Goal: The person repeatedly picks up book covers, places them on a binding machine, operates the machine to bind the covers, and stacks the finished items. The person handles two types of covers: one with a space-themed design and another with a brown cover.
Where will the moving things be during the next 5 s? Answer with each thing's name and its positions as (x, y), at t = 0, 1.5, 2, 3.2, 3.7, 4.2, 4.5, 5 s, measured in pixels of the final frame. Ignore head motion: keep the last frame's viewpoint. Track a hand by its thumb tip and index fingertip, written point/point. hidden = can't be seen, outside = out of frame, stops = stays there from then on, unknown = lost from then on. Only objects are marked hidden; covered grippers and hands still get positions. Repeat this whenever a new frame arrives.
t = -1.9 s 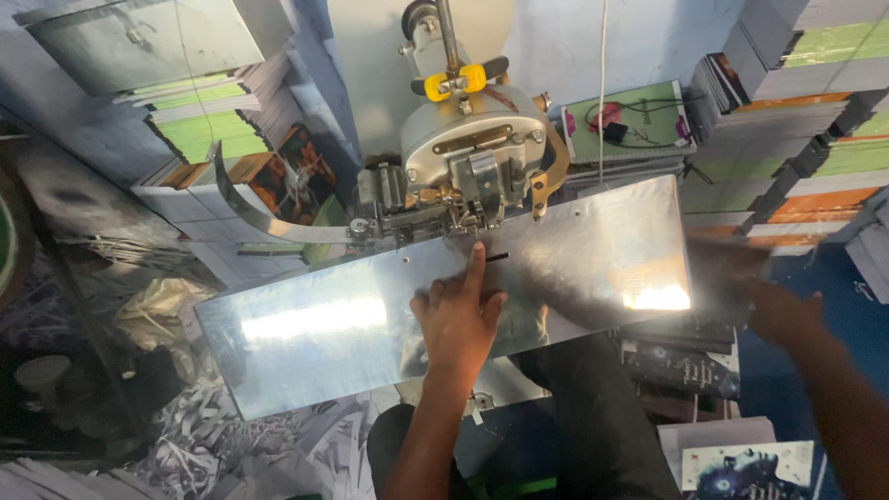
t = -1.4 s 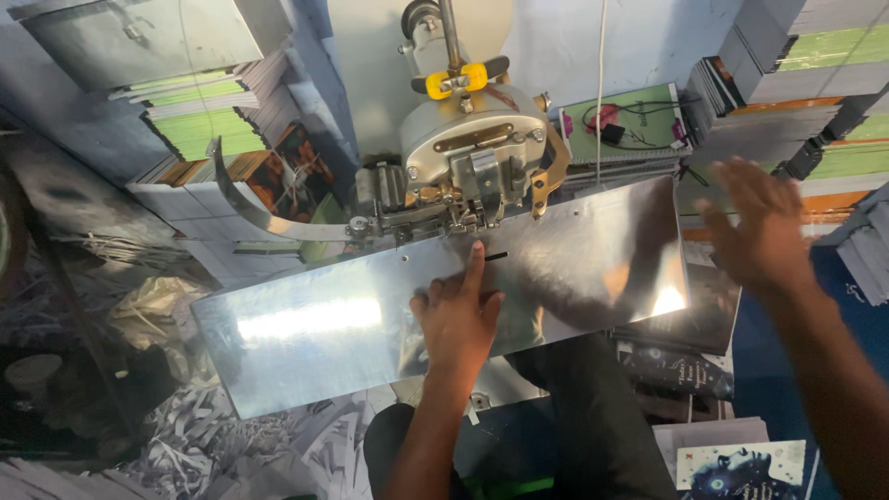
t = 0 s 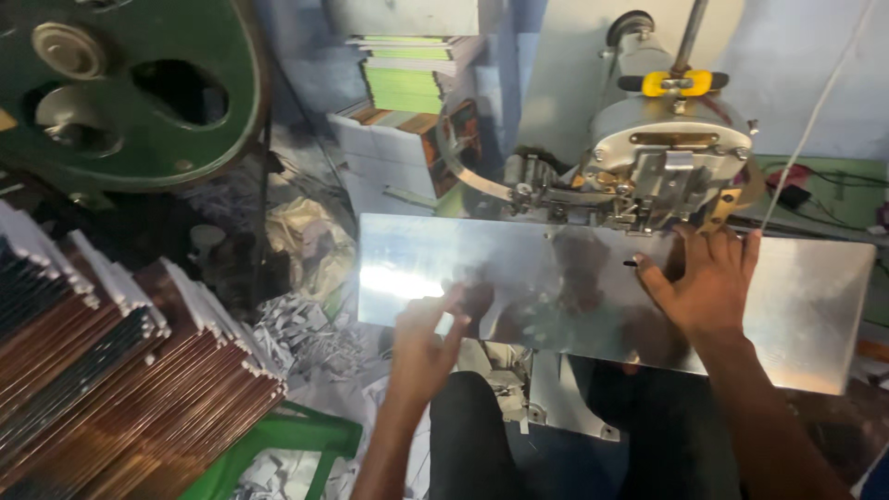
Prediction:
brown notebook: hidden outside outside (316, 279) (408, 283) (429, 291) (430, 285) (388, 297)
left hand: (464, 319)/(455, 284) outside (77, 306)/(71, 290) (223, 273)/(168, 211) (322, 264)/(309, 227) (335, 277)/(319, 250) (328, 304)/(333, 297) (324, 363)/(314, 340)
right hand: (638, 265)/(678, 230) (611, 281)/(633, 251) (365, 288)/(360, 264) (420, 283)/(410, 267) (504, 296)/(492, 279) (521, 305)/(511, 289) (524, 300)/(515, 281) (491, 294)/(476, 275)

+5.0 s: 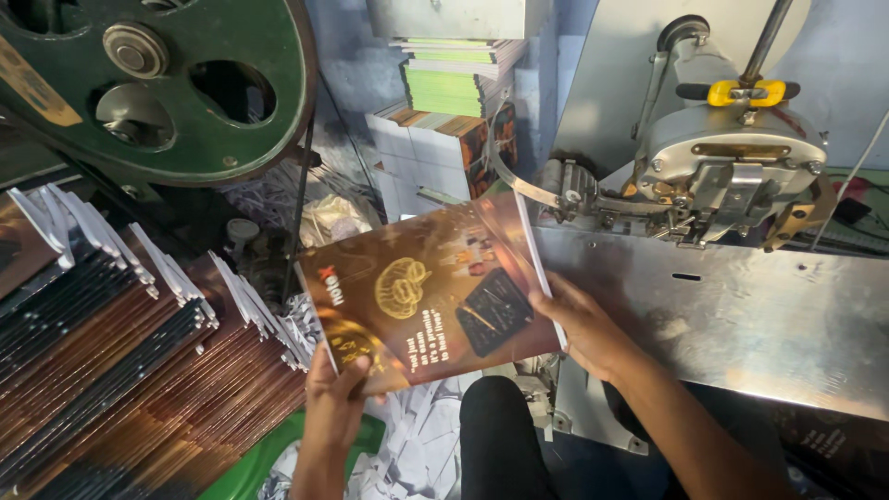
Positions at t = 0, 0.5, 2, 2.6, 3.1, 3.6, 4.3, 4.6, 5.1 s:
brown notebook: (431, 294) (379, 291) (467, 277) (527, 287) (581, 294) (610, 294) (638, 303) (633, 302) (667, 307)
left hand: (365, 358)/(355, 335) (321, 368)/(313, 339) (399, 223)/(401, 224) (451, 226)/(453, 234) (499, 231)/(493, 239) (533, 234)/(514, 228) (558, 240)/(535, 252) (550, 240)/(519, 228) (575, 260)/(574, 233)
right hand: (538, 296)/(520, 275) (515, 350)/(504, 320) (541, 239)/(560, 269) (613, 243)/(635, 266) (674, 248)/(689, 273) (712, 260)/(758, 225) (744, 277)/(755, 237) (740, 277)/(750, 236) (779, 283)/(791, 248)

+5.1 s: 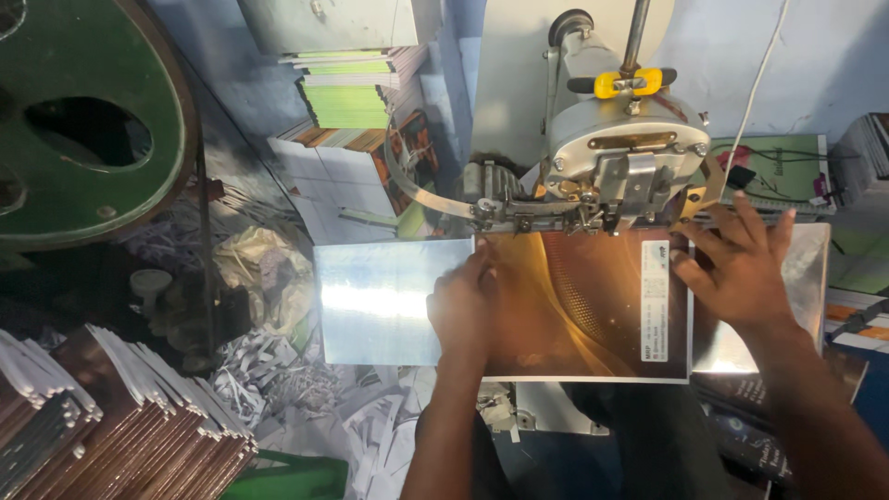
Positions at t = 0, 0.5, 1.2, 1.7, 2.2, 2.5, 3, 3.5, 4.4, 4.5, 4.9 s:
brown notebook: (583, 306) (616, 309) (664, 306) (693, 307) (696, 312) (707, 306) (839, 306) outside (833, 360) (840, 349) (840, 349)
left hand: (490, 275)/(486, 247) (522, 277)/(517, 245) (560, 275)/(561, 246) (578, 287)/(581, 256) (579, 293)/(581, 260) (588, 305)/(570, 285) (598, 319)/(581, 316) stops
right hand: (676, 265)/(681, 230) (712, 263)/(718, 229) (628, 261)/(636, 229) (652, 264)/(663, 221) (667, 281)/(663, 233) (704, 289)/(696, 227) (821, 274)/(828, 245) outside outside/(874, 365) outside outside

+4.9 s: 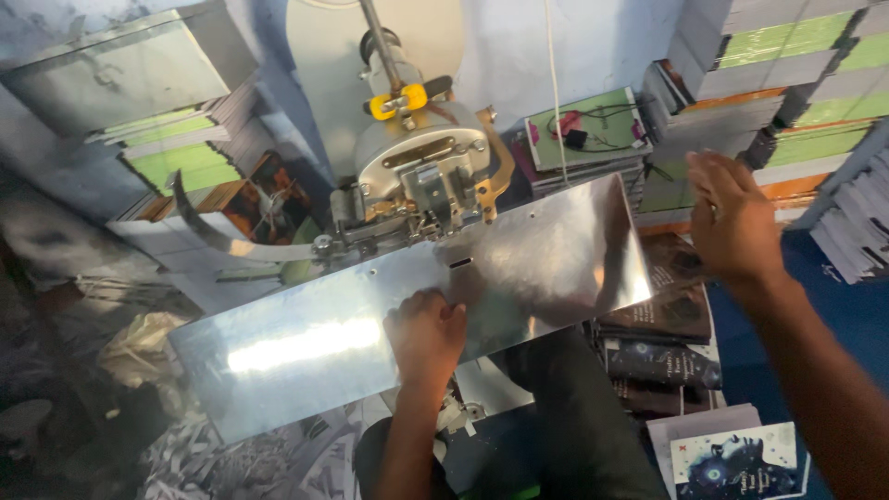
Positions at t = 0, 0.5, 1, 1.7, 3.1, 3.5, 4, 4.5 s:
left hand: (462, 308)/(447, 315) (458, 322)/(445, 320) (336, 345)/(322, 325) (72, 499)/(41, 469) outside outside outside outside
right hand: (708, 198)/(694, 159) (552, 233)/(527, 193) (384, 314)/(359, 289) (304, 326)/(289, 282) (224, 375)/(234, 333) outside outside (258, 403)/(243, 391)

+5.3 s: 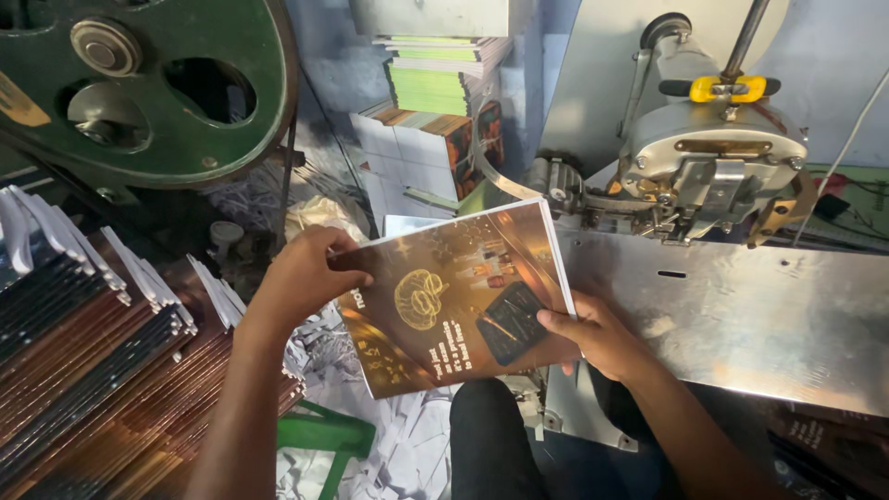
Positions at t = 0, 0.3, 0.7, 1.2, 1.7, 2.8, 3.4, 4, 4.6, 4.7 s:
brown notebook: (453, 299) (458, 298) (454, 294) (409, 300) (364, 297) (434, 272) (485, 287) (550, 290) (605, 300) (617, 303)
left hand: (365, 283)/(348, 254) (372, 278)/(353, 246) (345, 297)/(350, 295) (347, 362)/(341, 343) (286, 356)/(283, 337) (353, 228)/(360, 228) (406, 233)/(397, 241) (463, 235)/(445, 236) (508, 242)/(492, 242) (519, 246)/(504, 250)
right hand: (544, 316)/(533, 315) (550, 318)/(533, 306) (552, 315)/(537, 299) (516, 312)/(500, 295) (500, 363)/(490, 336) (516, 245)/(516, 260) (568, 247)/(579, 272) (643, 252)/(650, 275) (700, 258)/(713, 275) (716, 266)/(735, 282)

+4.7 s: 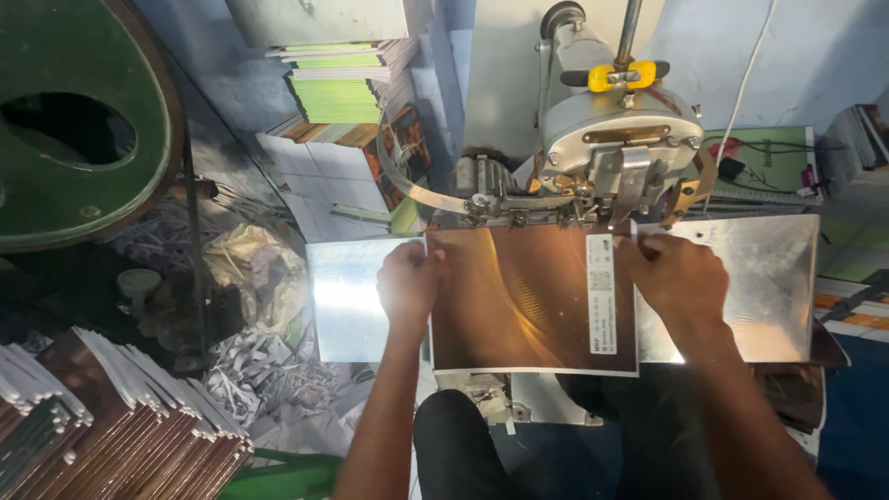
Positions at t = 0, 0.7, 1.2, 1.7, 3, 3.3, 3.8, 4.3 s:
brown notebook: (533, 300) (546, 299) (564, 299) (596, 297) (665, 295) (679, 297) (679, 296) (730, 298)
left hand: (439, 255)/(426, 261) (455, 253)/(442, 264) (467, 262)/(470, 241) (505, 265)/(504, 237) (565, 277)/(565, 238) (579, 278)/(578, 235) (576, 287)/(574, 238) (565, 288)/(566, 270)
right hand: (622, 246)/(642, 257) (638, 254)/(633, 220) (656, 256)/(652, 218) (694, 253)/(690, 215) (630, 258)/(654, 211) (646, 261)/(674, 222) (661, 268)/(673, 220) (746, 265)/(730, 198)

